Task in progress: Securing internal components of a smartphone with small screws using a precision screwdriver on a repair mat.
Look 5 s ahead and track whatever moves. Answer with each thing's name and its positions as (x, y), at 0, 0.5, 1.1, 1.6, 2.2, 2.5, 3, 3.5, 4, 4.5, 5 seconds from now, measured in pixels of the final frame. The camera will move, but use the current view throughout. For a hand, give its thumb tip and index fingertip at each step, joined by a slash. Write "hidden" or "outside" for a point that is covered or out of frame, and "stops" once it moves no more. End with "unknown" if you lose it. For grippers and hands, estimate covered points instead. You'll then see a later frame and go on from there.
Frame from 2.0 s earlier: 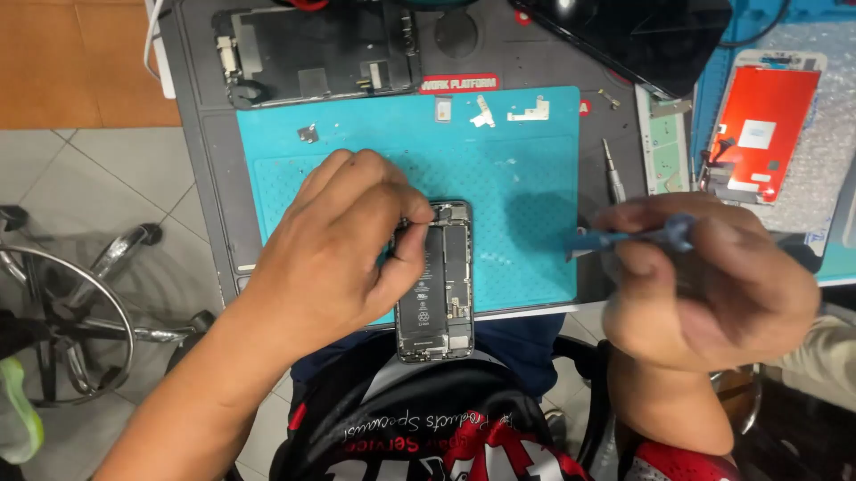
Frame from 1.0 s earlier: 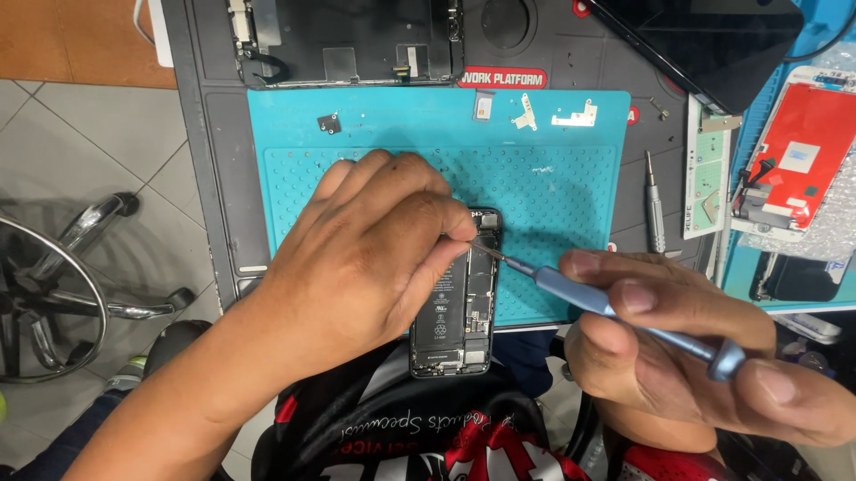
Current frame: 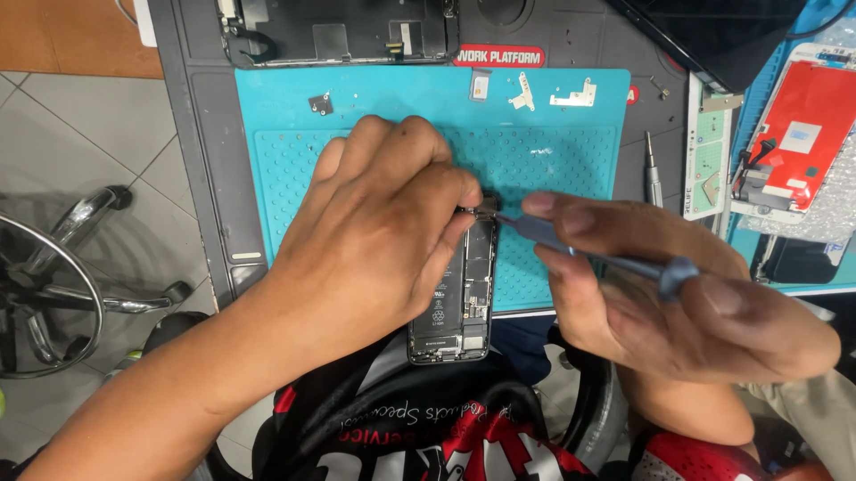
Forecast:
blue precision screwdriver: (578, 244) (576, 227) (576, 224) (569, 229) (537, 201) (541, 198) (536, 208) (538, 196) (537, 212) (527, 208) (539, 208)
left hand: (467, 209)/(458, 214) (430, 230)/(458, 195) (432, 222)/(461, 197) (425, 229)/(462, 195) (447, 233)/(480, 178) (445, 227)/(483, 176) (428, 226)/(476, 172) (429, 224)/(477, 173) (428, 224)/(470, 180) (415, 227)/(472, 179) (386, 219)/(469, 166)
right hand: (694, 285)/(577, 233) (688, 253)/(583, 219) (691, 253)/(585, 215) (667, 261)/(576, 215) (571, 223)/(583, 210) (549, 230)/(589, 206) (530, 224)/(609, 229) (563, 211)/(610, 200) (528, 221)/(610, 231) (580, 212)/(600, 219) (598, 206)/(609, 221)

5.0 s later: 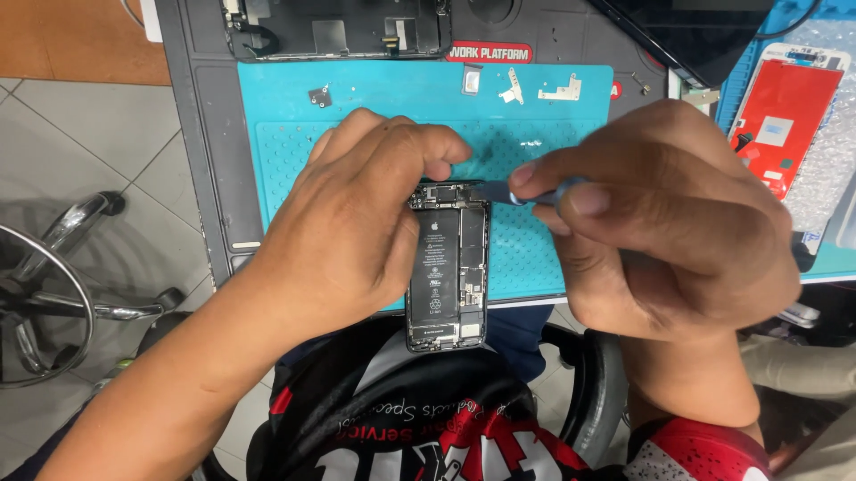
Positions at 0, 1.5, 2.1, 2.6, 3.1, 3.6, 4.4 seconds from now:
blue precision screwdriver: (519, 194) (642, 293) (616, 295) (612, 297) (610, 292) (610, 292) hidden
left hand: (378, 213)/(456, 161) (412, 254)/(435, 208) (441, 266)/(467, 201) (298, 98)/(295, 88) (310, 104)/(271, 110) (308, 92)/(289, 86) (373, 182)/(376, 233)
right hand: (573, 192)/(581, 203) (654, 295)/(712, 292) (635, 294)/(681, 292) stops

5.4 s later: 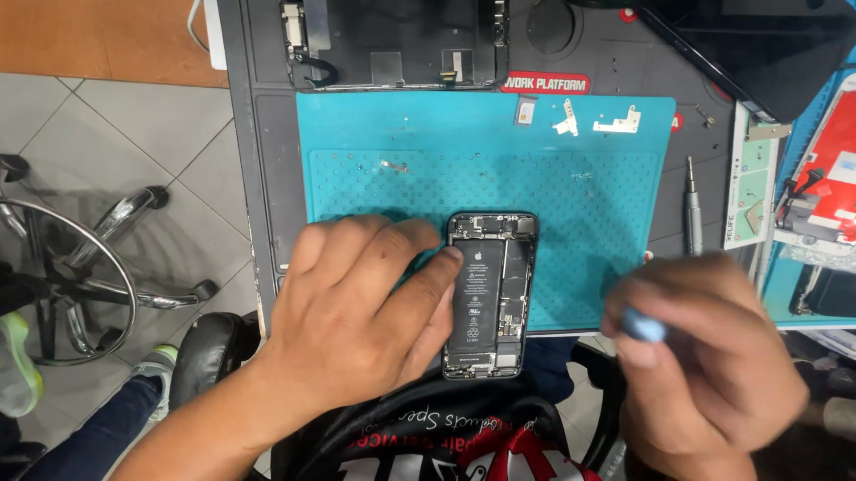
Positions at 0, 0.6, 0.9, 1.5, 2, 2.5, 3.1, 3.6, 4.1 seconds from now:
blue precision screwdriver: (642, 326) (490, 273) (476, 288) (606, 235) (645, 229) (621, 234) stops
silver and black precision screwdriver: (693, 216) (693, 216) (693, 216) (693, 216) (693, 216) (693, 216) (755, 231) (608, 329) (559, 325)
left hand: (448, 275)/(446, 256) (373, 324)/(391, 302) (313, 157)/(302, 191) (310, 161)/(312, 168) (431, 269)/(407, 275) (444, 257)/(434, 266) (455, 258)/(444, 277) (434, 259)/(440, 274) (446, 268)/(437, 274)
right hand: (628, 330)/(634, 286) (483, 253)/(466, 231) (503, 249)/(482, 235) (573, 216)/(573, 165) (645, 229)/(663, 207) outside/(839, 230) (757, 251)/(748, 262) (607, 290)/(754, 281) (673, 363)/(563, 305)

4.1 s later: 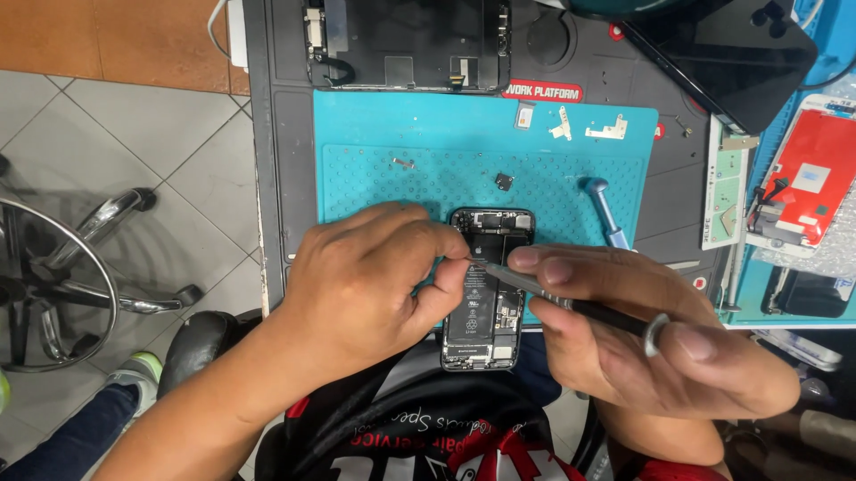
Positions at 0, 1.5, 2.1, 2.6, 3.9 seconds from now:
silver and black precision screwdriver: (564, 299) (565, 237) (577, 240) (540, 220) (564, 250)
left hand: (456, 251)/(449, 255) (465, 241)/(462, 219) (464, 236)/(459, 223) (450, 242)/(449, 208) (462, 228)/(452, 232)
right hand: (668, 332)/(566, 284) (659, 248)/(543, 210) (623, 268)/(664, 256) (530, 237)/(606, 214) (557, 266)/(580, 240)

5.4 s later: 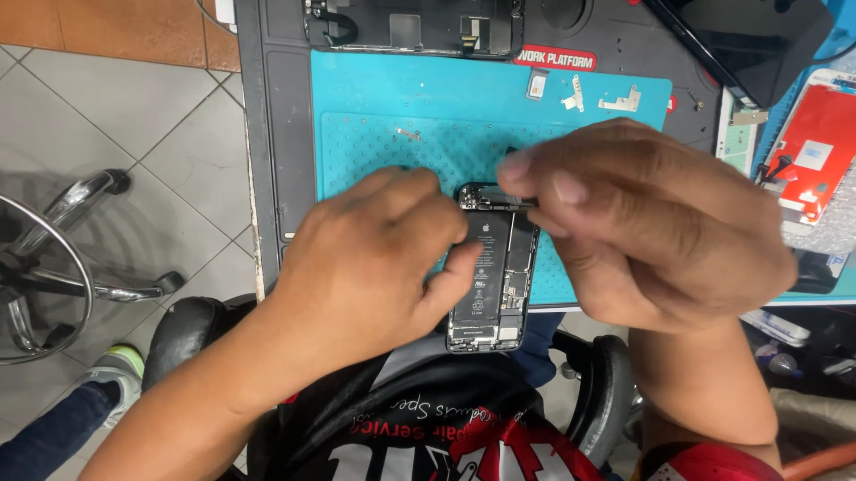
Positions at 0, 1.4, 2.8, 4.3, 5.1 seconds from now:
silver and black precision screwdriver: (522, 200) (506, 192) (715, 314) hidden (512, 274)
small dark metal bracket: (511, 152) (511, 152) hidden (503, 339) (502, 246)
left hand: (468, 243)/(436, 242) (493, 280)/(422, 291) (433, 175)/(451, 189) (495, 364)/(481, 363) (437, 237)/(410, 242)
right hand: (566, 183)/(554, 181) (562, 218)/(544, 202) (700, 326)/(725, 292) (551, 380)/(522, 363) (495, 208)/(488, 200)

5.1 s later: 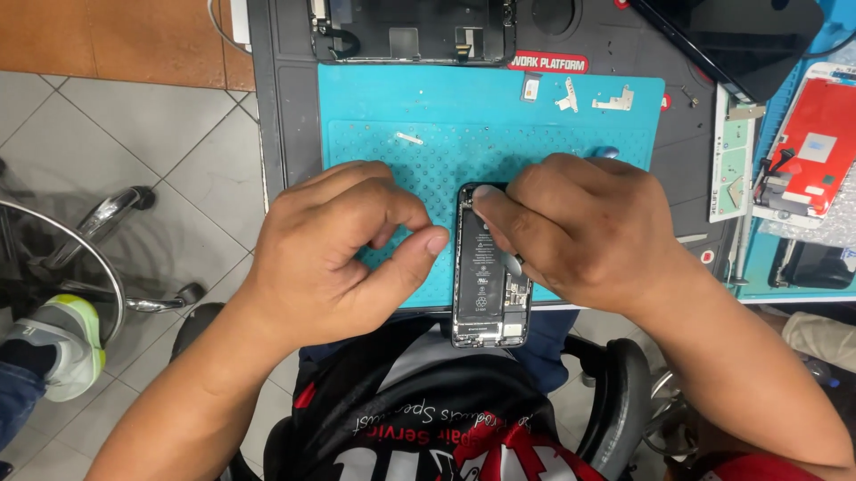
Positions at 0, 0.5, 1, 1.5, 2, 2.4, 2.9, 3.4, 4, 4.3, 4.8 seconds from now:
silver and black precision screwdriver: (512, 266) (651, 302) (597, 297) (536, 267) (539, 276) (634, 256) (655, 286) (660, 282) (624, 236) (586, 264) (580, 263)
small dark metal bracket: (501, 239) (500, 195) stops
left hand: (436, 228)/(411, 234) (452, 233)/(456, 205) (467, 231)/(477, 195) (475, 234)/(478, 194) (477, 235)/(478, 194) (455, 215)/(450, 192) (350, 131)/(338, 139) (383, 110)/(367, 103) (458, 233)/(440, 224) (459, 227)/(439, 232) (463, 232)/(441, 232)
right hand: (495, 203)/(487, 195) (600, 234)/(595, 217) (566, 316)/(577, 270) (514, 256)/(518, 241) (516, 266)/(522, 252) (606, 267)/(638, 241) (651, 303)/(670, 284) (660, 306)/(676, 285) (576, 232)/(773, 238) (626, 307)/(579, 261) (562, 276)/(697, 279)

